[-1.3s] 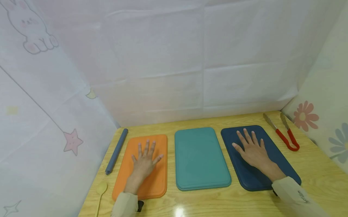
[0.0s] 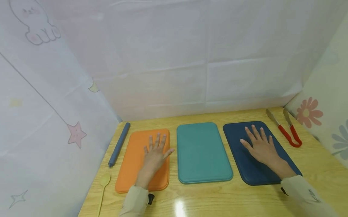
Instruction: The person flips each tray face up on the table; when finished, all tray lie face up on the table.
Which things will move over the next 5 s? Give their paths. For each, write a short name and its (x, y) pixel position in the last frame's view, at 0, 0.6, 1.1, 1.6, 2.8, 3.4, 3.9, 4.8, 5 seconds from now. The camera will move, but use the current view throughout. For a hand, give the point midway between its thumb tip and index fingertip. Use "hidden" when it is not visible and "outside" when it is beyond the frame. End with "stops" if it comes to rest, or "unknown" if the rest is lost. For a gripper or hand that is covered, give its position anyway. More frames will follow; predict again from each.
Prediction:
left hand: (165, 142) (183, 139) (198, 135) (212, 135) (241, 143) (241, 150) stops

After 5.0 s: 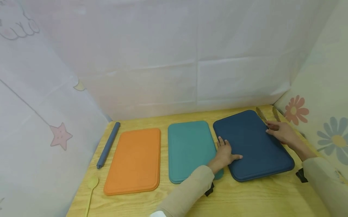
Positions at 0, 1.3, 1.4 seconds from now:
left hand: (230, 147) (244, 155) (247, 157)
right hand: (261, 126) (260, 117) (260, 117)

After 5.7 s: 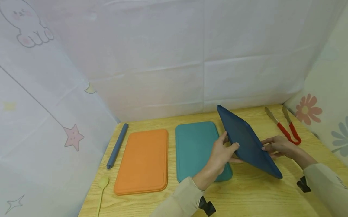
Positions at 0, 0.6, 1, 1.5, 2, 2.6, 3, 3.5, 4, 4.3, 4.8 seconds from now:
navy blue tray: (247, 142) (254, 149) (259, 151) (264, 151) stops
left hand: (229, 137) (222, 135) (224, 141) (227, 147) (228, 152) (230, 153) (224, 145) (196, 138) (183, 146) (181, 149) (180, 152)
right hand: (258, 146) (268, 149) (276, 147) (280, 142) (279, 142) (279, 143) (277, 136) (240, 131) (218, 136) (213, 139) (211, 142)

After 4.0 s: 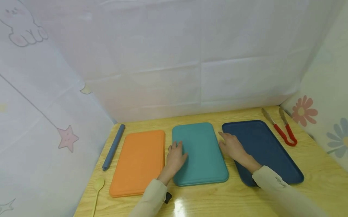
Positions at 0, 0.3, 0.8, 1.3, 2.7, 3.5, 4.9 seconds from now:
teal tray: (198, 153) (198, 153) (198, 153) (198, 153) (198, 150) (196, 146) (193, 140)
left hand: (179, 147) (178, 151) (177, 153) (178, 154) (176, 151) (178, 162) (186, 167)
right hand: (215, 137) (210, 140) (208, 143) (207, 142) (208, 128) (204, 121) (196, 114)

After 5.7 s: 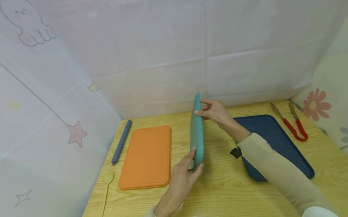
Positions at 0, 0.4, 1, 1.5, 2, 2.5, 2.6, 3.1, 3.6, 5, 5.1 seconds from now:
teal tray: (196, 131) (194, 131) (192, 137) (193, 143) (194, 144) (197, 145) (198, 144) (201, 148) (202, 151) stops
left hand: (195, 156) (192, 156) (183, 150) (171, 149) (167, 150) (165, 148) (165, 147) (169, 145) (169, 143) (174, 147) (174, 147)
right hand: (193, 106) (188, 106) (184, 108) (202, 129) (210, 136) (212, 138) (213, 138) (215, 139) (216, 139) (220, 134) (220, 135)

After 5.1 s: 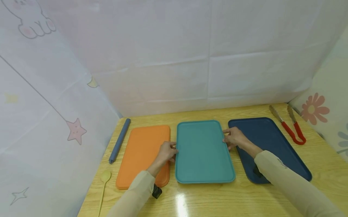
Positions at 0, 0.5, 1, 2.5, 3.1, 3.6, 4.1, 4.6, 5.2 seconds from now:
left hand: (173, 147) (174, 148) (174, 149) (130, 147) (127, 150) stops
right hand: (219, 136) (220, 138) (221, 138) (175, 134) (158, 142) (159, 152) (157, 150) (158, 144) (160, 138)

